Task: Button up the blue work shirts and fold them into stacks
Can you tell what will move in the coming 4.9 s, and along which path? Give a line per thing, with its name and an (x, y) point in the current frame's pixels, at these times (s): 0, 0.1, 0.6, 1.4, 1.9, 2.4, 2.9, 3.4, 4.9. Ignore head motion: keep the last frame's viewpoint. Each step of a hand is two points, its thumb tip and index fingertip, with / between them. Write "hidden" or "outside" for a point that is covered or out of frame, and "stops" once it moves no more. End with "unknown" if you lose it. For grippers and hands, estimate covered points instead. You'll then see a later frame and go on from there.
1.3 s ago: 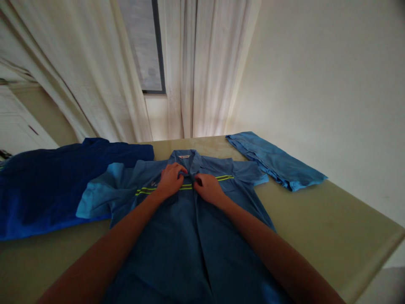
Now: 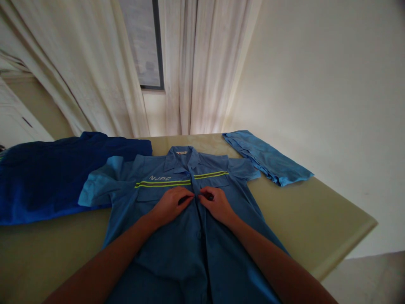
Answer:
blue short-sleeved work shirt with yellow stripes: (198, 211) (199, 211) (198, 213) (195, 212) (193, 211) (191, 212) (190, 210) (190, 212) (198, 210)
left hand: (192, 198)/(196, 198) (192, 200)/(196, 200) (191, 201)/(193, 202) (190, 200)/(191, 199) (193, 198)/(191, 197) (193, 196)/(190, 194) (194, 192)/(187, 191) (193, 189)/(188, 189) (202, 215)/(204, 213)
right hand: (199, 196)/(197, 196) (198, 195)/(197, 195) (196, 199)/(195, 199) (195, 199)/(194, 198) (195, 199)/(194, 197) (195, 200)/(193, 202) (192, 201)/(190, 203) (193, 199)/(190, 196) (210, 206)/(201, 200)

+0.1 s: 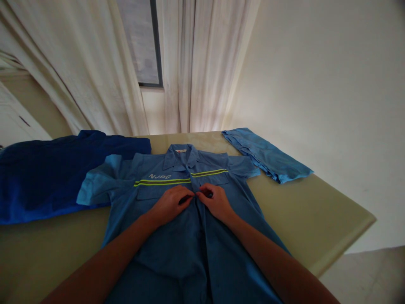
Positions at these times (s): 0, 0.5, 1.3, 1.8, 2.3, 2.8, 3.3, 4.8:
blue short-sleeved work shirt with yellow stripes: (198, 209) (198, 211) (194, 210) (192, 209) (190, 210) (189, 208) (190, 210) (198, 208)
left hand: (191, 199)/(195, 198) (190, 199)/(192, 200) (189, 198)/(190, 198) (193, 196)/(190, 195) (192, 194)/(189, 192) (193, 190)/(187, 189) (192, 187)/(187, 188) (201, 213)/(203, 211)
right hand: (197, 194)/(196, 193) (196, 197)/(194, 198) (195, 197)/(193, 196) (194, 198)/(193, 196) (194, 198)/(192, 201) (191, 200)/(189, 201) (192, 197)/(189, 194) (209, 204)/(200, 198)

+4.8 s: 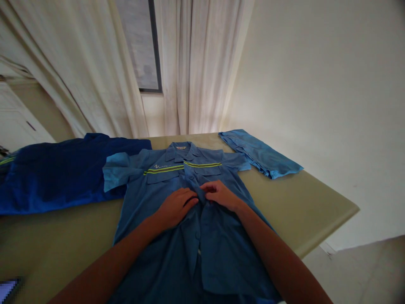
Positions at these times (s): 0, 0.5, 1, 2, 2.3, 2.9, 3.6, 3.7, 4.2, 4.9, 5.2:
left hand: (198, 204)/(200, 202) (196, 200)/(199, 201) (195, 201)/(195, 202) (196, 200)/(195, 202) (196, 201)/(196, 203) (196, 201)/(195, 204) (193, 195)/(194, 196) (193, 195)/(194, 196) (195, 195)/(195, 196) (194, 199)/(189, 191) (191, 196)/(191, 190)
right hand: (205, 196)/(197, 191) (200, 197)/(197, 188) (196, 196)/(196, 189) (201, 198)/(198, 192) (199, 196)/(199, 196) (201, 200)/(199, 202) (196, 194)/(195, 194) (196, 195)/(195, 194) (197, 196)/(195, 196) stops

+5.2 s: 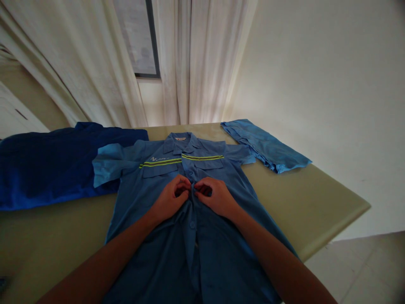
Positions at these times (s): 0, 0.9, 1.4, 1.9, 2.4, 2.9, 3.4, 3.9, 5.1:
blue short-sleeved work shirt with yellow stripes: (192, 193) (194, 192) (195, 192) (195, 192) (192, 192) (190, 192) (193, 191) (194, 203) (195, 205)
left hand: (190, 192)/(190, 186) (194, 193)/(196, 191) (195, 194)/(195, 194) (197, 191)/(194, 192) (193, 190)/(188, 187) (192, 188)/(185, 184) (192, 187)/(188, 189) (190, 253)/(188, 243) (205, 235)/(209, 231)
right hand: (196, 194)/(193, 189) (200, 190)/(198, 190) (199, 192)/(195, 191) (198, 193)/(195, 192) (197, 192)/(193, 192) (195, 194)/(192, 193) (197, 187)/(196, 187) (199, 241)/(206, 227) (220, 213)/(217, 208)

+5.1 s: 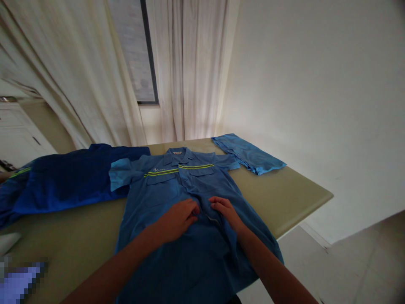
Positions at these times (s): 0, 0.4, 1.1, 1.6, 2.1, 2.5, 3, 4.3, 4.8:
left hand: (197, 220)/(200, 218) (197, 222)/(198, 217) (199, 217)/(199, 216) (198, 215)/(201, 217) (199, 217)/(205, 216) (200, 218)/(205, 219) (200, 218)/(204, 217) (202, 212)/(203, 213) (201, 207)/(197, 205)
right hand: (208, 204)/(207, 203) (210, 201)/(208, 200) (208, 203)/(207, 204) (207, 207)/(208, 209) (209, 210)/(207, 207) (208, 213)/(209, 212) (204, 215)/(207, 215) (204, 212)/(204, 214) (205, 213)/(200, 213)

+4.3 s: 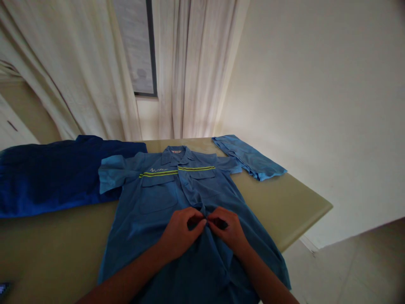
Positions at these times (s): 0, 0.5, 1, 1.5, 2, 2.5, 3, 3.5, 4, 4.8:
blue short-sleeved work shirt with yellow stripes: (189, 200) (189, 200) (189, 200) (190, 201) (192, 203) (191, 208) (193, 212) (193, 212) (185, 203) (182, 204)
left hand: (205, 222)/(205, 222) (204, 216)/(199, 213) (204, 217)/(199, 214) (205, 221)/(205, 213) (219, 268)/(213, 241) outside outside/(222, 295) outside (202, 269)/(208, 265) (168, 151)/(168, 148)
right hand: (206, 222)/(206, 223) (208, 223)/(203, 223) (204, 230)/(201, 227) (210, 218)/(209, 219) (214, 220)/(212, 223) (224, 291)/(215, 262) outside (214, 266)/(201, 259) (179, 194)/(179, 179) (189, 150)/(188, 144)

